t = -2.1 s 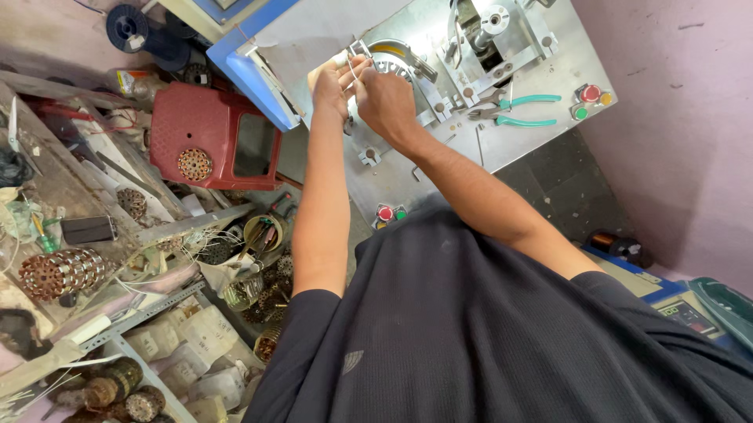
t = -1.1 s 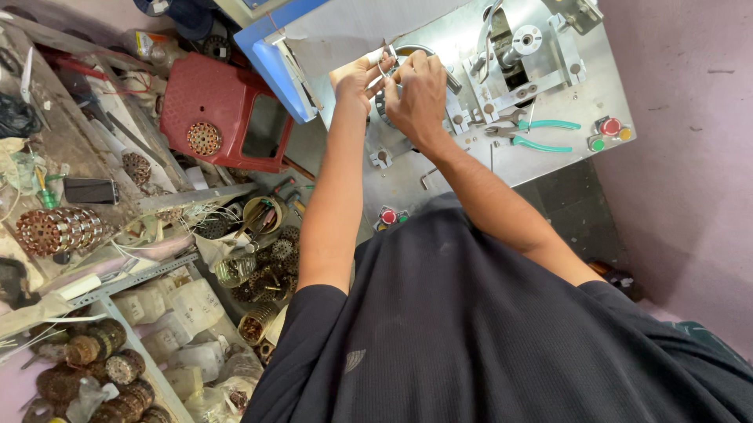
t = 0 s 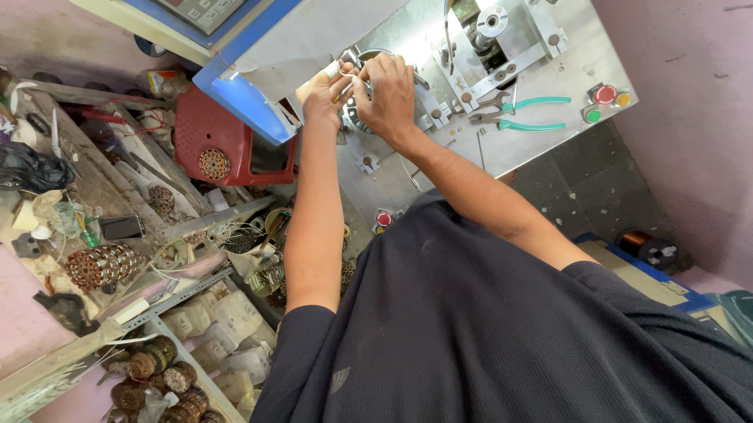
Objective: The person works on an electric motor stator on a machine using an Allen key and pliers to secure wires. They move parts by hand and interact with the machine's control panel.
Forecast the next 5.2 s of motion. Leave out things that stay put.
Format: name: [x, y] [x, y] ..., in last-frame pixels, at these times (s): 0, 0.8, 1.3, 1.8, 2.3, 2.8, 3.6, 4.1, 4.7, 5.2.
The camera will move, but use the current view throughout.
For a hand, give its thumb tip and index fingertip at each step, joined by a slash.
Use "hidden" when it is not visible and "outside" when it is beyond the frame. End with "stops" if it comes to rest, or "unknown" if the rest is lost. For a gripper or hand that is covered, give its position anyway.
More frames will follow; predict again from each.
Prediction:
thin white wire: [351, 78] [348, 90] [391, 133] [383, 132] [379, 134] stops
left hand: [330, 66]/[341, 58] [330, 75]/[342, 71] [321, 81]/[326, 79] [314, 85]/[321, 82] [308, 83]/[318, 79] [308, 86]/[318, 82] stops
right hand: [349, 76]/[358, 77] [344, 86]/[350, 91] [323, 91]/[333, 104] [315, 96]/[323, 101] [307, 95]/[316, 102] [309, 93]/[313, 98] stops

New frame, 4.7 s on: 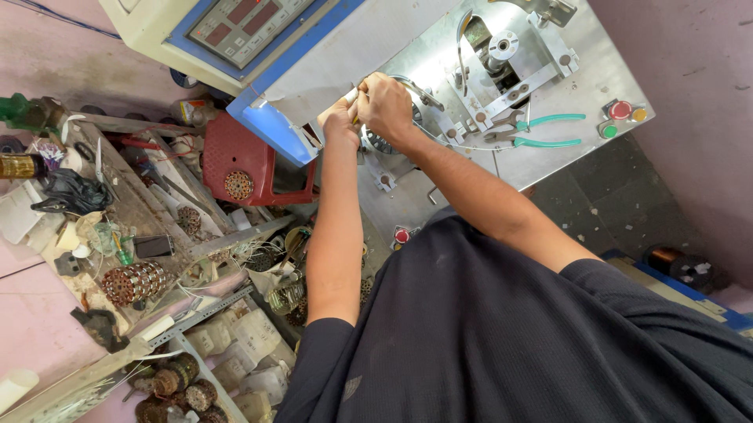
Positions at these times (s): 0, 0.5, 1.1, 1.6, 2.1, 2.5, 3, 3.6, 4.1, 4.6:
thin white wire: [419, 127] [419, 125] [422, 130] [433, 145] [441, 155] [432, 159] [411, 158] [419, 159] [433, 155] [429, 151]
left hand: [353, 83]/[355, 81] [353, 83]/[358, 79] [354, 86]/[363, 76] [363, 89]/[365, 83] [365, 106]/[362, 100] [349, 113]/[329, 100] [338, 124]/[326, 107] [365, 126]/[368, 114] [366, 120]/[364, 111] [352, 122]/[344, 113]
right hand: [354, 84]/[358, 85] [354, 85]/[358, 87] [356, 86]/[360, 90] [380, 114]/[382, 107] [409, 159]/[422, 132] [406, 156]/[407, 131] [446, 195]/[456, 172] [547, 183]/[554, 175] [566, 165]/[568, 155] [539, 132]/[523, 123]

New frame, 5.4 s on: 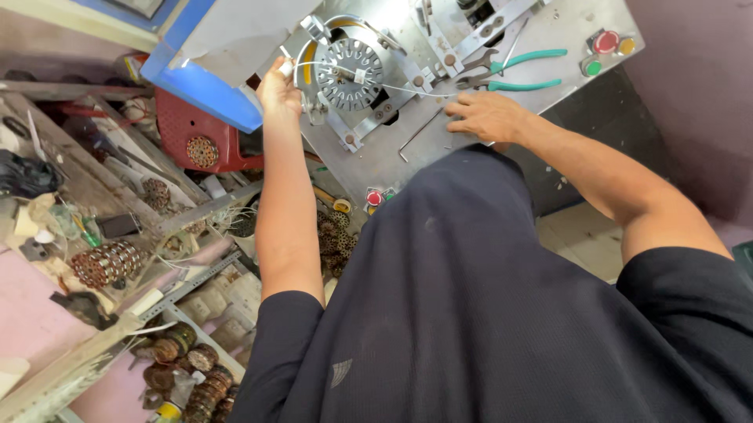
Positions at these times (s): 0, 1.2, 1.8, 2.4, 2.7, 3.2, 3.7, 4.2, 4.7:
thin silver Allen key: [487, 141] outside hidden hidden hidden hidden hidden hidden hidden
thin white wire: [373, 82] [315, 58] [375, 96] [371, 98] [370, 99] [379, 101] [374, 96] [363, 94] [434, 87]
left hand: [289, 50]/[283, 41] [274, 31]/[269, 25] [269, 46]/[262, 30] [261, 47]/[256, 33] [255, 54]/[248, 42] [248, 51]/[247, 43] [251, 48]/[248, 39] [260, 52]/[253, 39] [266, 31]/[264, 31]
right hand: [465, 131]/[440, 128] [233, 27]/outside [286, 3]/outside outside outside outside outside outside [224, 45]/outside

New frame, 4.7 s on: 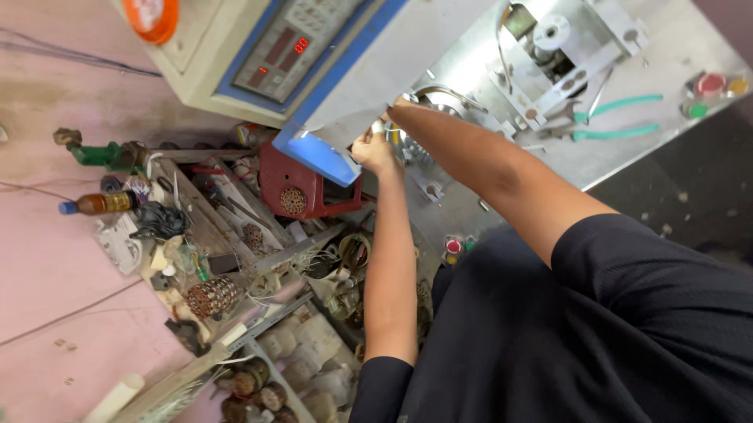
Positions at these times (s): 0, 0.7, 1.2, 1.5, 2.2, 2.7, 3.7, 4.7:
thin silver Allen key: hidden hidden [483, 158] [530, 195] [534, 191] hidden hidden [518, 172]
thin white wire: [526, 148] [473, 139] [434, 132] [443, 134] [450, 131] [441, 128] [423, 122] [435, 120]
left hand: [374, 111]/[372, 110] [379, 116]/[348, 102] [380, 127]/[385, 115] [382, 138]/[385, 120] [382, 128]/[366, 119] [371, 136]/[360, 107] [411, 99]/[411, 87] [409, 96]/[410, 86]
right hand: [345, 125]/[330, 89] [372, 119]/[378, 111] [458, 151]/[459, 151] [518, 192]/[519, 185] [529, 183]/[529, 169] [406, 119]/[412, 113] [426, 126]/[421, 118] [630, 185]/[631, 191]

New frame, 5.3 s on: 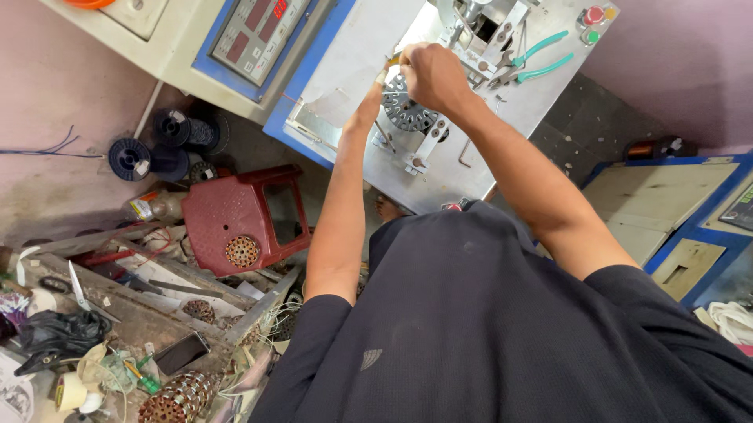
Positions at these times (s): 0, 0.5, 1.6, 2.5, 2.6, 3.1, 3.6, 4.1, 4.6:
left hand: [388, 63]/[383, 50] [389, 67]/[390, 59] [392, 77]/[395, 72] [397, 72]/[399, 69] [397, 74]/[395, 70] [394, 76]/[391, 73] [398, 70]/[405, 60] [400, 78]/[408, 64] [398, 77]/[408, 72]
right hand: [405, 67]/[406, 67] [389, 71]/[391, 71] [400, 75]/[404, 73] [402, 67]/[402, 65] [407, 74]/[408, 72] [404, 64]/[407, 65] [404, 77]/[407, 76] [405, 74]/[407, 70] [404, 82]/[407, 81]

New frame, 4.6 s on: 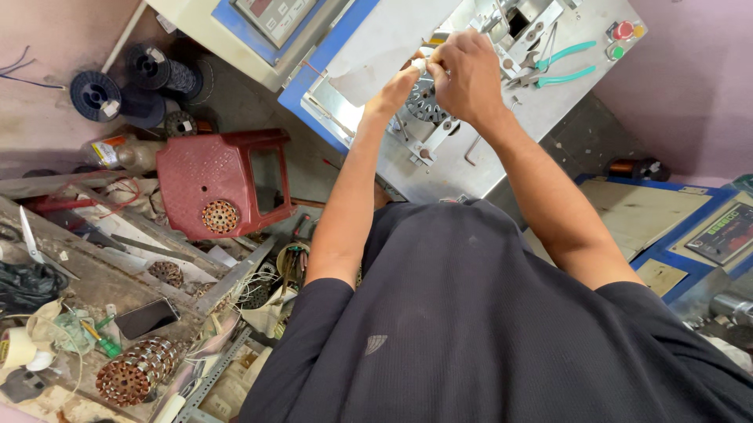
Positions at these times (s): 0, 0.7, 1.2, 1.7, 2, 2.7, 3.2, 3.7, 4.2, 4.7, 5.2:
thin white wire: [426, 78] [425, 77] [428, 79] [423, 82] [427, 82] [413, 83] [413, 82] [421, 84] [410, 82] stops
left hand: [424, 58]/[434, 54] [417, 55]/[423, 50] [415, 56]/[413, 54] [401, 52]/[396, 34] [416, 53]/[433, 39] [403, 69]/[403, 58] [403, 69]/[404, 68] [397, 68]/[396, 67] [390, 80]/[391, 79] [404, 71]/[401, 66] [376, 69]/[375, 63]
right hand: [432, 66]/[437, 65] [428, 65]/[433, 63] [431, 52]/[425, 36] [418, 51]/[426, 48] [444, 64]/[452, 59] [407, 72]/[411, 60] [415, 61]/[416, 61] [422, 59]/[425, 58] [414, 60]/[420, 55] [412, 58]/[422, 53] [439, 74]/[441, 72]

